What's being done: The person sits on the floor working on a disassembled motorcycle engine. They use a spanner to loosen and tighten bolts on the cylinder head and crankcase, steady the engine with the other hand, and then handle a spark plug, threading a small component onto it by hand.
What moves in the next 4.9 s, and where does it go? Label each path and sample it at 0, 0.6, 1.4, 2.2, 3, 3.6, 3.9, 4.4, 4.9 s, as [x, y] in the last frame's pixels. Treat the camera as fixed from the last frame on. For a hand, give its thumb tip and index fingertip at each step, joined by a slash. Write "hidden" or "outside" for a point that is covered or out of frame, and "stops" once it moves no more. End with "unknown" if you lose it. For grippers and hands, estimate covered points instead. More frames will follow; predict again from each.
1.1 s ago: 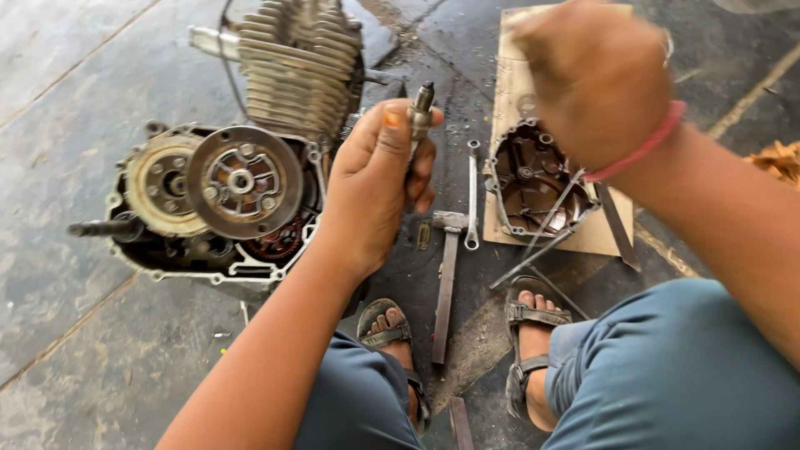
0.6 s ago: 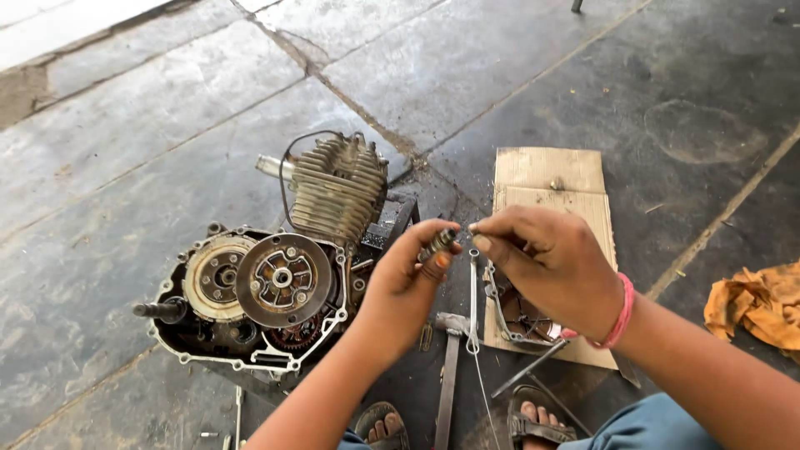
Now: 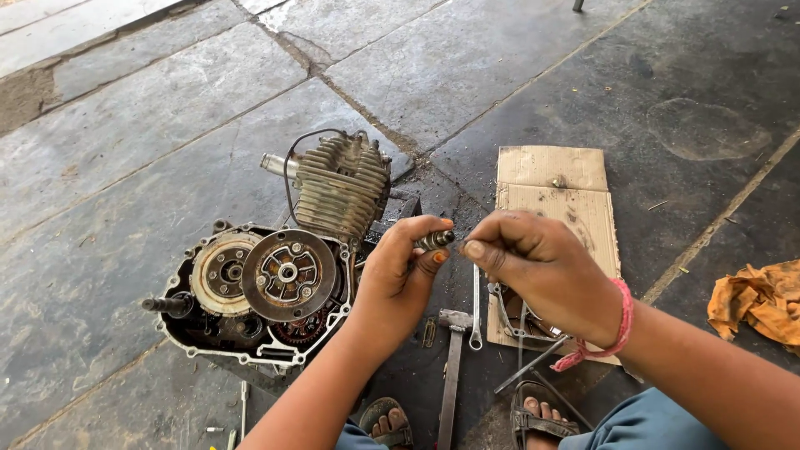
spark plug: [431, 241] [435, 241] [453, 247] [436, 245] [435, 258] [436, 256] [432, 255] [439, 273] [439, 257]
thin steel wire cable: [520, 323] [500, 313] [506, 300] [562, 369] [616, 263] [561, 378] [548, 383] [540, 371] [554, 389]
left hand: [445, 251]/[444, 222] [431, 245]/[439, 221] [460, 261]/[467, 229] [447, 256]/[449, 223] [433, 267]/[438, 233] [440, 267]/[445, 242] [441, 263]/[438, 230] [429, 279]/[453, 264] [434, 269]/[439, 236]
right hand: [471, 252]/[469, 259] [473, 244]/[469, 258] [494, 229]/[493, 231] [503, 259]/[481, 223] [495, 270]/[475, 240] [488, 260]/[469, 230] [489, 258]/[472, 230] [495, 260]/[475, 243] [489, 270]/[477, 244]

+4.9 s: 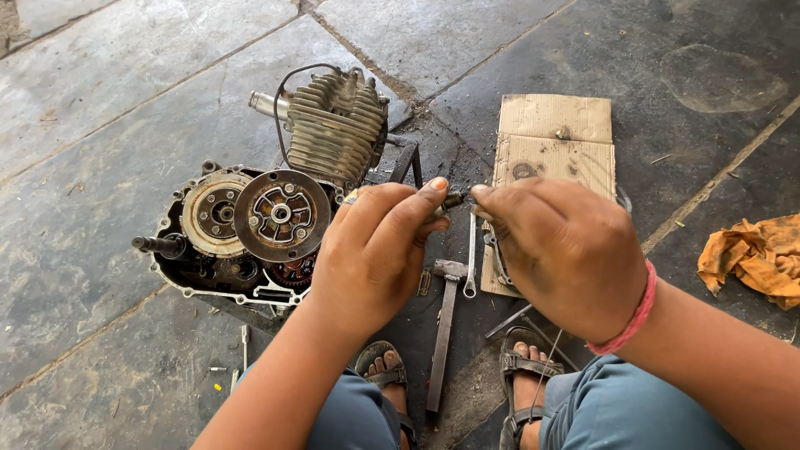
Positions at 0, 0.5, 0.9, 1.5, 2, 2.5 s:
spark plug: [440, 206] [448, 213] [453, 218] [438, 204] [410, 189] [404, 182]
thin steel wire cable: [556, 340] [527, 306] [579, 331] [520, 285] [524, 266] [495, 245]
left hand: [435, 220]/[441, 183] [450, 226]/[452, 192] [439, 207]/[476, 221] [456, 212]/[441, 185] [435, 195]/[417, 168] [429, 190]/[410, 160]
right hand: [493, 220]/[481, 193] [504, 212]/[489, 185] [507, 211]/[489, 181] [489, 203]/[488, 184] [532, 159]/[556, 128] [507, 162]/[501, 155]

